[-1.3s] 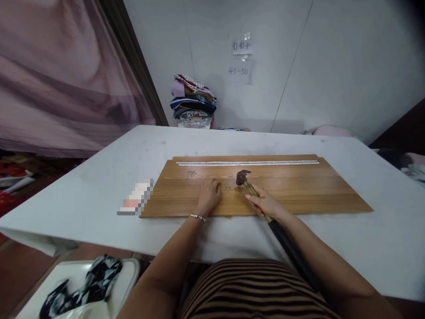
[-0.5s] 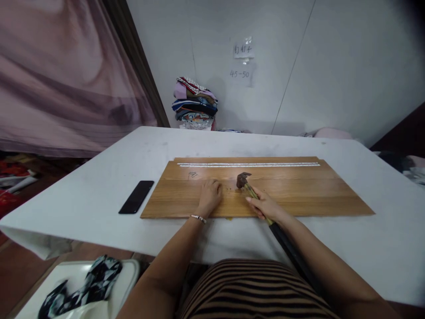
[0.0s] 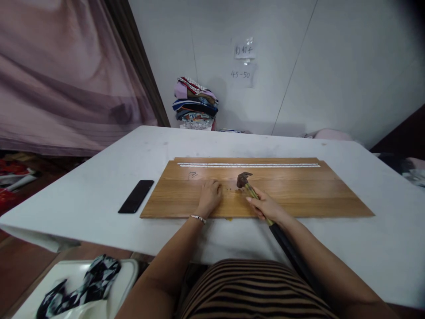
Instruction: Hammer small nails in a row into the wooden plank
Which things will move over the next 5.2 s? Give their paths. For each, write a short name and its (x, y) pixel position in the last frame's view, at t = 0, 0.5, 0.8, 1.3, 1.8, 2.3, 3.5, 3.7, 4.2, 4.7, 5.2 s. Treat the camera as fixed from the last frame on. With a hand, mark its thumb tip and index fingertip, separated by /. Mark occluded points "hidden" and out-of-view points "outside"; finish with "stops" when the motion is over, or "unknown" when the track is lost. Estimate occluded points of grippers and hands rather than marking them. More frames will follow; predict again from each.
claw hammer with yellow and black handle: (270, 222) (269, 221) (269, 221) (269, 222) (269, 222) (269, 222) (280, 213) stops
left hand: (219, 188)/(222, 187) (219, 188)/(223, 187) (219, 187)/(223, 187) (219, 188)/(223, 188) (219, 188)/(223, 188) (219, 188)/(223, 187) (235, 194)/(235, 188) (239, 191)/(240, 191) (238, 190)/(239, 191) (237, 190)/(239, 191) (231, 194)/(233, 190)
right hand: (246, 199)/(243, 188) (245, 199)/(242, 188) (245, 199)/(243, 187) (245, 199)/(243, 188) (244, 199)/(242, 188) (244, 200)/(242, 188) (266, 187)/(264, 189) (268, 188)/(266, 191) (268, 191)/(263, 183) (267, 191)/(265, 189) (266, 193)/(267, 193)

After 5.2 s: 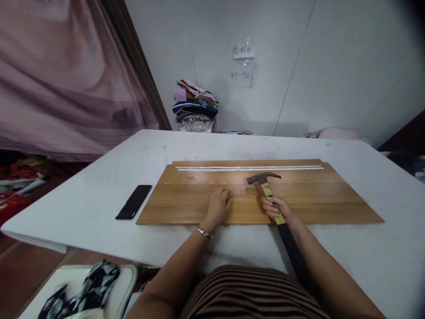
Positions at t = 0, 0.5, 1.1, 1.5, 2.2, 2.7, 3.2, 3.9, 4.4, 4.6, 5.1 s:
claw hammer with yellow and black handle: (280, 222) (272, 234) (269, 234) (269, 233) stops
right hand: (265, 199)/(266, 198) (249, 210)/(246, 197) (244, 211)/(243, 193) stops

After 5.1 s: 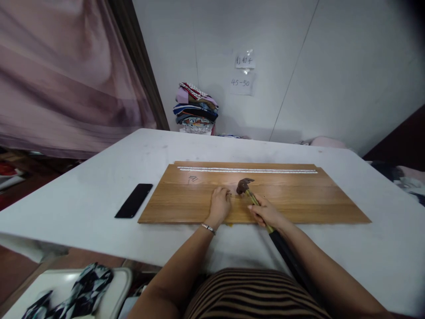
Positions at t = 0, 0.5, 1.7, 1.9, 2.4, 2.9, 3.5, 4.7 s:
claw hammer with yellow and black handle: (270, 229) (269, 229) (270, 229) (270, 229) (277, 219) (280, 216) stops
left hand: (226, 196)/(232, 193) (222, 197)/(229, 189) (225, 196)/(230, 191) (226, 195)/(231, 191) (240, 196)/(240, 196) (239, 194)/(238, 195) (238, 195)/(239, 196) (189, 182)/(189, 183)
right hand: (247, 208)/(243, 194) (246, 208)/(242, 194) (248, 207)/(243, 193) (247, 206)/(243, 193) (264, 197)/(268, 199) (271, 195)/(273, 196) (270, 198)/(273, 199) (269, 198)/(273, 200)

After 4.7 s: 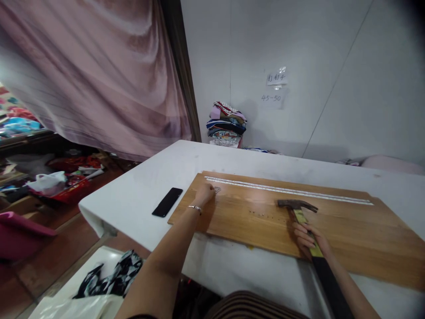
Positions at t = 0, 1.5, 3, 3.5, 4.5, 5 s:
left hand: (214, 191)/(214, 193) (213, 197)/(215, 196) (212, 198)/(212, 197) (213, 189)/(214, 190) (221, 193)/(222, 196) (206, 195)/(208, 196)

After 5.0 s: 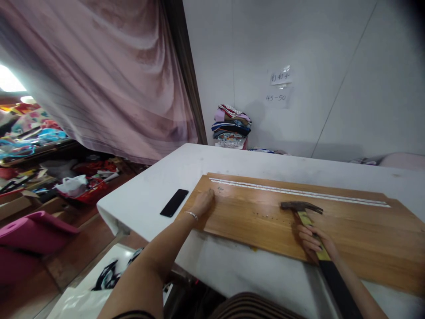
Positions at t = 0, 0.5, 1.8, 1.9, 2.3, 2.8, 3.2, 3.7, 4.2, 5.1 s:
claw hammer with yellow and black handle: (323, 257) (324, 257) (323, 256) (323, 256) (323, 256) (323, 256) (322, 256) (321, 258) (320, 262) (323, 283)
small metal nail: hidden hidden (241, 203) (249, 203) (268, 211) (271, 213) stops
left hand: (211, 196)/(213, 197) (216, 188)/(215, 190) (241, 203)/(245, 203) (248, 206)/(253, 204) (265, 211)/(268, 198) (268, 213)/(270, 199) (269, 214)/(272, 200) (269, 216)/(273, 202) (270, 216)/(272, 218) (272, 216)/(273, 219)
right hand: (305, 227)/(309, 229) (306, 227)/(309, 228) (305, 225)/(312, 232) (305, 225)/(313, 233) (305, 225)/(313, 232) (305, 225)/(313, 232) (304, 225)/(312, 233) (302, 227)/(310, 234) (301, 228)/(307, 236) (290, 232)/(285, 220)

